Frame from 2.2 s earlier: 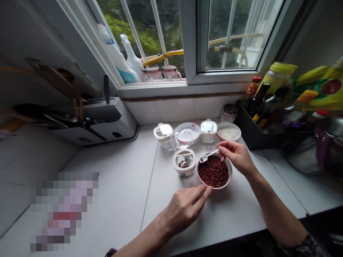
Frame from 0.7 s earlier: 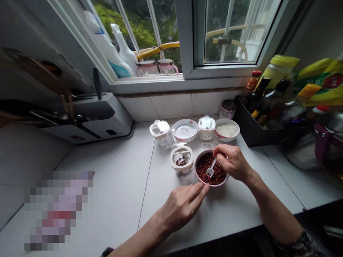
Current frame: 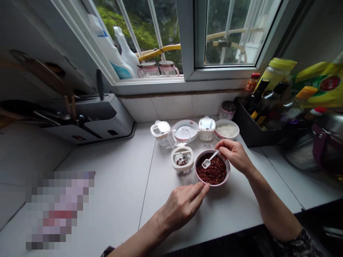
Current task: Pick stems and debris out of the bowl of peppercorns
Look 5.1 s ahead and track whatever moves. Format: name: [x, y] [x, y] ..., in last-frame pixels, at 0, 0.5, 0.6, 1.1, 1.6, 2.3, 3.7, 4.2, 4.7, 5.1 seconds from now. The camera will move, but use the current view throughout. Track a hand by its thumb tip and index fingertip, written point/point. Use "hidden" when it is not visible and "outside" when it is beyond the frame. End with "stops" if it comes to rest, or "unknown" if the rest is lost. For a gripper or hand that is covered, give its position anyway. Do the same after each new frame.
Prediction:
small white plastic spoon: [211, 158] [200, 152] [197, 154] [202, 154] [209, 164] [208, 164] [204, 153] [194, 153] [208, 158] [205, 160]
right hand: [219, 149]/[216, 151] [211, 148]/[209, 147] [209, 151]/[205, 150] [218, 152]/[210, 151] [216, 153]/[211, 157] [215, 153]/[210, 157] [213, 146]/[211, 147] [213, 157]/[202, 155] [216, 153]/[210, 155] [214, 153]/[209, 156]

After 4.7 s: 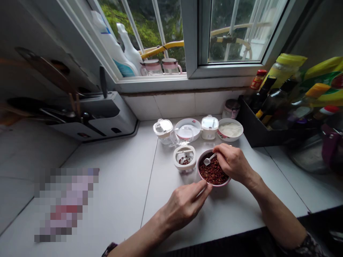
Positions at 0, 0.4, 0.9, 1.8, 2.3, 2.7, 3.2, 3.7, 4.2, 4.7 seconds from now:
small white plastic spoon: [211, 158] [208, 160] [208, 161] [210, 154] [197, 151] [207, 151] [210, 161] [212, 162] [210, 163] [209, 162]
right hand: [219, 153]/[213, 155] [217, 152]/[212, 156] [217, 152]/[212, 155] [219, 146]/[218, 146] [212, 152]/[207, 149] [221, 149]/[214, 149] [219, 152]/[214, 157] stops

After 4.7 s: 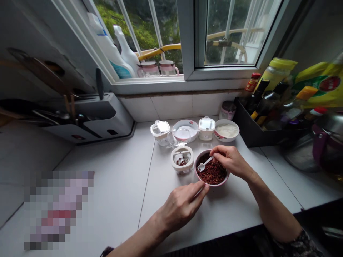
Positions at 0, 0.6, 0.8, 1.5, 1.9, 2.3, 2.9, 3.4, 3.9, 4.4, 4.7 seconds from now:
small white plastic spoon: [206, 163] [206, 165] [207, 166] [207, 158] [198, 149] [196, 155] [207, 166] [208, 165] [208, 163] [208, 160] [208, 160]
right hand: [214, 153]/[210, 158] [215, 155]/[211, 160] [215, 157]/[212, 161] [215, 150]/[214, 151] [209, 148]/[205, 147] [214, 154]/[205, 154] [214, 156]/[210, 161] [216, 153]/[212, 158] [217, 151]/[213, 155] stops

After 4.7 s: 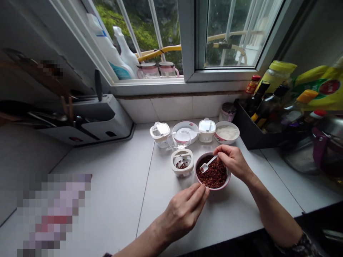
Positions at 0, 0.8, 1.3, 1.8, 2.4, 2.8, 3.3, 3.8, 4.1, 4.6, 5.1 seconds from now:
small white plastic spoon: [208, 163] [210, 160] [210, 160] [210, 161] [209, 163] [211, 160] [210, 158] [208, 163] [208, 162] [209, 155] [196, 159]
right hand: [219, 153]/[214, 156] [220, 151]/[215, 155] [218, 153]/[212, 156] [220, 153]/[213, 157] [219, 153]/[213, 157] [221, 151]/[215, 153] [220, 151]/[214, 153] [218, 154]/[211, 157] [218, 153]/[212, 156] [220, 147]/[216, 148] [212, 155]/[203, 157]

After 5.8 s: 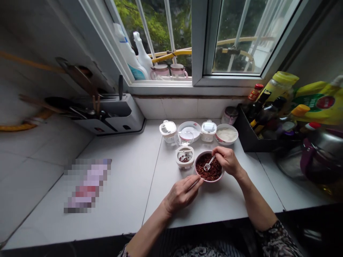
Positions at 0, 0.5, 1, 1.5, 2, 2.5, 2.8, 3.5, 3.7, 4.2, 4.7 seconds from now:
small white plastic spoon: [210, 163] [208, 162] [208, 155] [191, 156] [206, 162] stops
right hand: [216, 153]/[212, 158] [216, 153]/[212, 157] [217, 148]/[213, 149] [203, 157]/[193, 157] [214, 153]/[209, 157] stops

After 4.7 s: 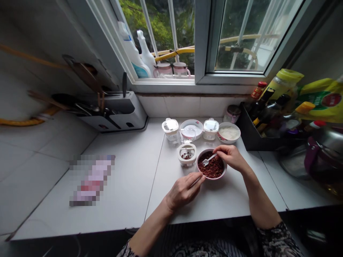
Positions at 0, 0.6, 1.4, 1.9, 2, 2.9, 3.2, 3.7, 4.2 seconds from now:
small white plastic spoon: [210, 159] [209, 152] [210, 152] [209, 158] [209, 158] [210, 156] [209, 157] [209, 153] [196, 152]
right hand: [216, 152]/[213, 154] [218, 147]/[215, 147] [220, 149]/[214, 150] [217, 152]/[212, 155] [216, 151]/[213, 154] [218, 150]/[213, 153] [217, 151]/[213, 153] [218, 146]/[215, 147] [207, 153]/[201, 151]

